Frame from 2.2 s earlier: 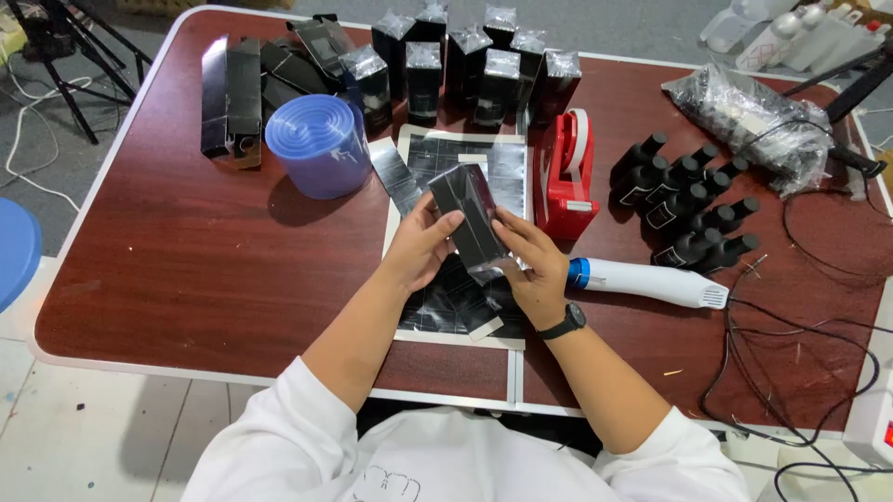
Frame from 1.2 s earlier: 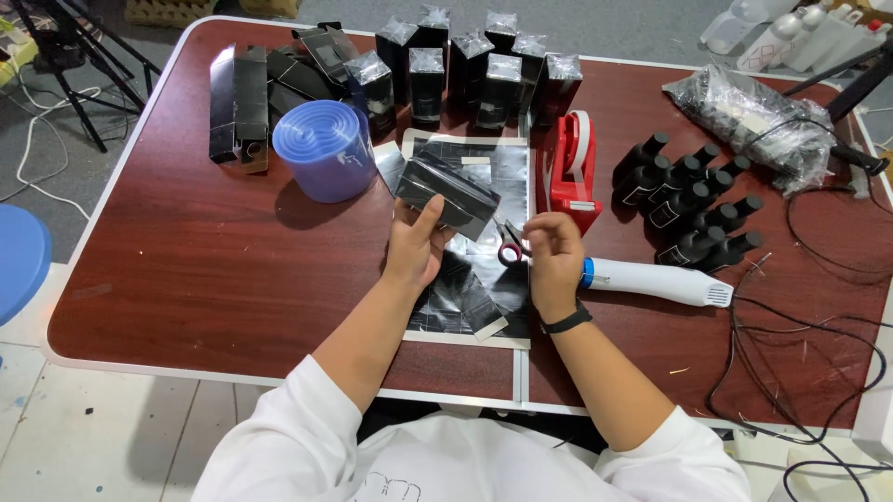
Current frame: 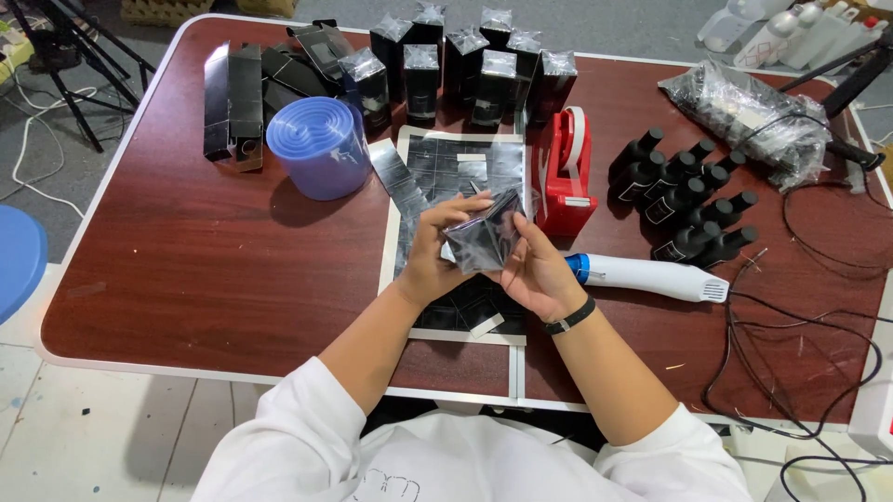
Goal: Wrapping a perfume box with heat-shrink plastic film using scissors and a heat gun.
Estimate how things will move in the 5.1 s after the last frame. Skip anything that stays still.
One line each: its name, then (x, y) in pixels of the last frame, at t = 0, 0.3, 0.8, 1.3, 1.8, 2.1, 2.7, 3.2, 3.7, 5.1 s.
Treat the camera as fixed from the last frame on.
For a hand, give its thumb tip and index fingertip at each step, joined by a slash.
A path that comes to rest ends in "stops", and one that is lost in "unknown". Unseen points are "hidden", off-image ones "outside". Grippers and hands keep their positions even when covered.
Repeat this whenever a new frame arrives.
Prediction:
black perfume box in clear shrink film: (484, 234) (494, 227) (488, 229) (466, 214) (464, 217) (469, 224) (472, 216) stops
left hand: (498, 272)/(465, 221) (478, 248)/(468, 219) (448, 230)/(457, 199) (464, 238)/(453, 187) (439, 238)/(420, 211) (444, 234)/(442, 227) (455, 208)/(451, 202) (458, 217)/(456, 185) (463, 238)/(445, 176) (463, 230)/(459, 213)
right hand: (520, 209)/(484, 217) (518, 202)/(495, 210) (508, 221)/(513, 193) (471, 240)/(477, 180) (467, 246)/(482, 190) (458, 252)/(464, 228) (455, 245)/(503, 180) (458, 230)/(489, 176) (468, 227)/(487, 196) (471, 229)/(471, 209)

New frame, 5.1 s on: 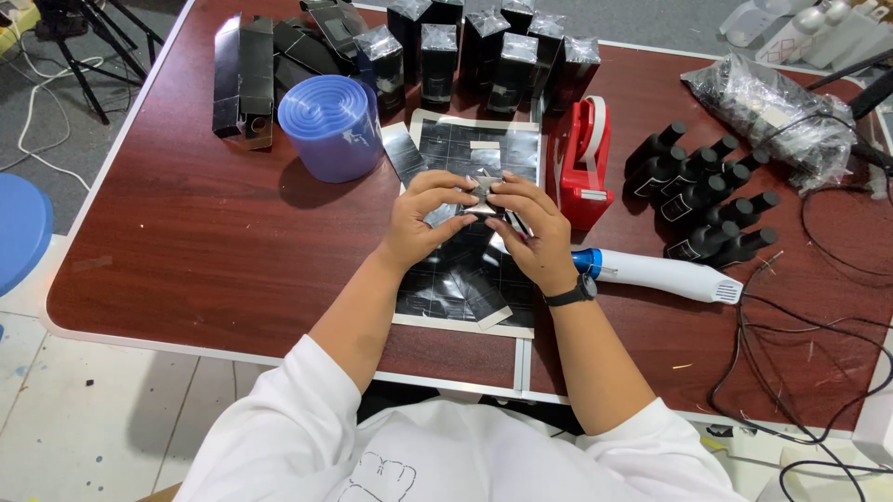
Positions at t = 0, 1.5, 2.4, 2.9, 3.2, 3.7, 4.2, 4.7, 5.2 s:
right hand: (486, 217)/(487, 197) (491, 216)/(492, 200) (491, 214)/(483, 201) (493, 212)/(483, 200) (492, 212)/(493, 197) (492, 213)/(495, 204) (496, 210)/(500, 195) (497, 206)/(498, 202) (494, 198)/(496, 193)

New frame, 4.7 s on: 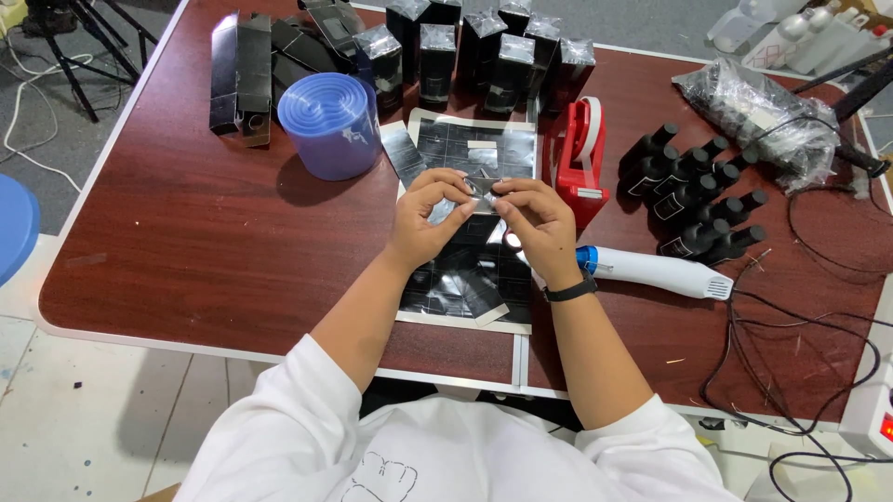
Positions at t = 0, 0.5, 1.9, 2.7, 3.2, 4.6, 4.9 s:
black perfume box in clear shrink film: (479, 194) (479, 191) (478, 202) (478, 200) (478, 199) (474, 209) (471, 211)
left hand: (474, 204)/(469, 204) (476, 198)/(470, 198) (475, 200)/(484, 170) (473, 196)/(476, 188) (475, 199)/(472, 196) (481, 251)/(476, 215) (476, 235)/(477, 213)
right hand: (496, 204)/(497, 200) (493, 196)/(495, 190) (484, 199)/(486, 165) (493, 198)/(494, 183) (493, 200)/(493, 192) (488, 202)/(484, 195) (485, 201)/(481, 194)

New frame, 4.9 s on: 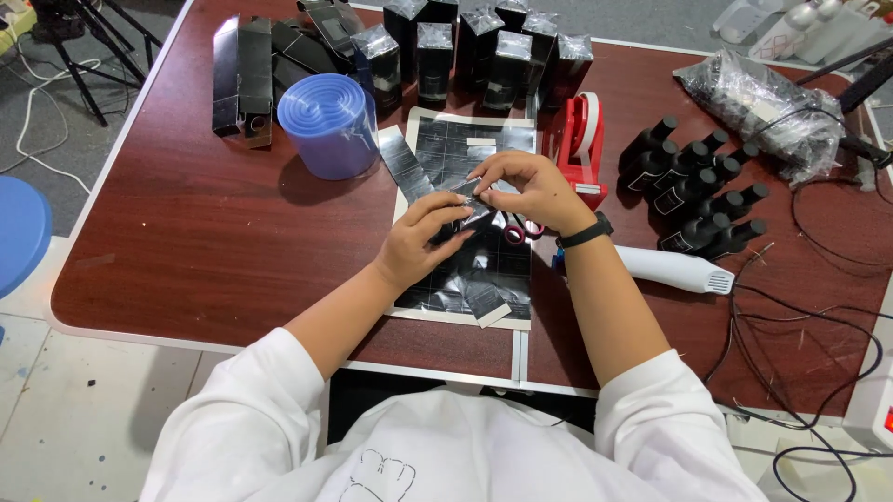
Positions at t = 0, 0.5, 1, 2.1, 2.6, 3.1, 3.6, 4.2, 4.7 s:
black perfume box in clear shrink film: (467, 208) (478, 220) (485, 219) (479, 209) (477, 210) (476, 210) (477, 210) (475, 210) (488, 222)
piece of clear adhesive tape: hidden hidden hidden hidden (587, 172) (590, 184) (587, 195) (566, 215) (553, 223)
left hand: (472, 231)/(472, 209) (471, 241)/(475, 230) (482, 243)/(483, 235) (481, 228)/(479, 216) (481, 228)/(479, 216) (480, 229)/(479, 217) (481, 230)/(479, 218) (479, 231)/(477, 219) (485, 244)/(486, 236)
right hand: (482, 197)/(477, 190) (553, 186)/(533, 169) (637, 168)/(636, 163) (593, 176)/(596, 176) (589, 181)/(590, 181) (593, 191)/(591, 192) (591, 200)/(585, 202) (573, 214)/(575, 218) (563, 221)/(562, 211)

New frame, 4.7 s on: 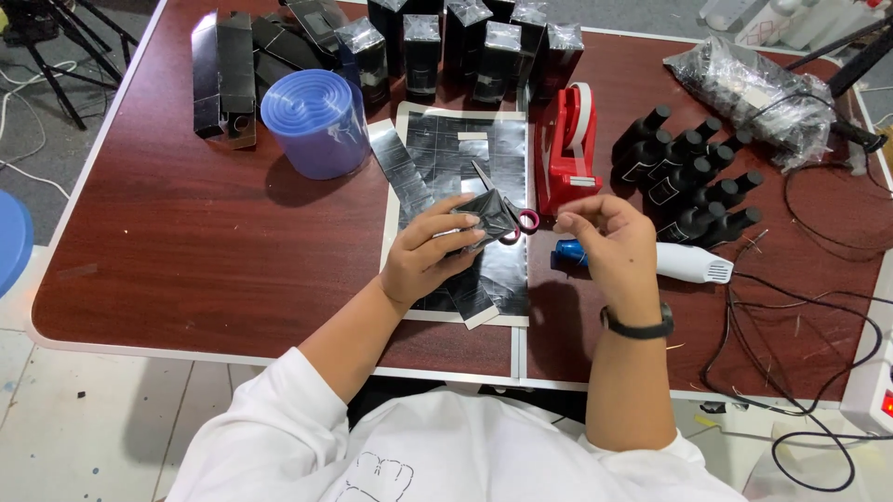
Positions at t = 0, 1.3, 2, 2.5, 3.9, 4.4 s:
piece of clear adhesive tape: (550, 218) (494, 229) (486, 229) (487, 229) hidden hidden
left hand: (481, 241)/(483, 234) (484, 249)/(487, 242) (485, 251)/(488, 244) (487, 252)/(489, 244) (485, 250)/(492, 244) (476, 243)/(466, 213)
right hand: (560, 215)/(559, 206) (500, 226)/(505, 221) (492, 224)/(497, 216) (491, 225)/(496, 218) (503, 207)/(502, 201) (487, 259)/(489, 198)

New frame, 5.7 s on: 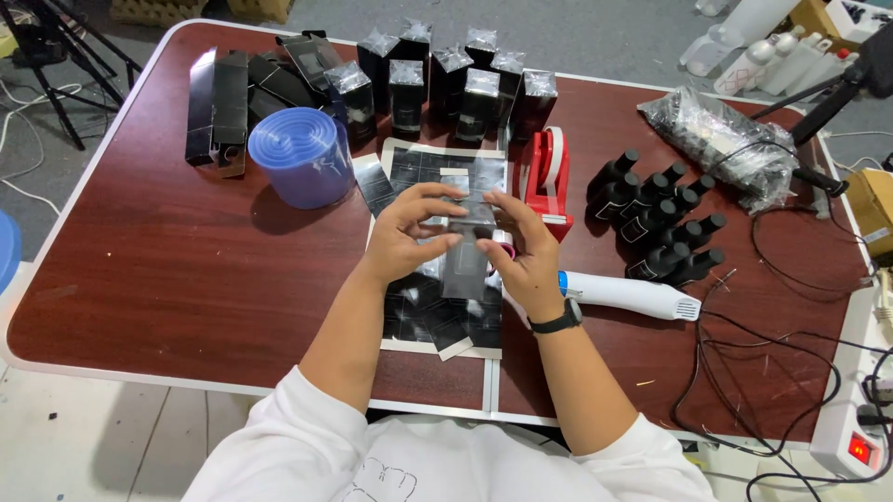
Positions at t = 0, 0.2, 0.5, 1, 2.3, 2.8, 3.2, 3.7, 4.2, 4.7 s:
black perfume box in clear shrink film: (469, 248) (463, 250) (463, 243) (465, 225) (443, 213) (441, 214) (440, 224) (438, 228) (429, 222) (426, 219)
left hand: (462, 239)/(463, 211) (454, 224)/(454, 202) (456, 222)/(451, 191) (431, 207)/(441, 187) (411, 186)/(443, 178) (412, 186)/(426, 175) (419, 184)/(446, 198) (423, 179)/(462, 194) (408, 181)/(452, 189) (402, 183)/(443, 194)
right hand: (476, 237)/(489, 198) (466, 240)/(479, 202) (472, 232)/(495, 192) (500, 216)/(513, 196) (451, 246)/(471, 221) (450, 238)/(468, 215) (431, 258)/(447, 207) (434, 256)/(446, 203) (423, 269)/(432, 228) (430, 260)/(432, 226)

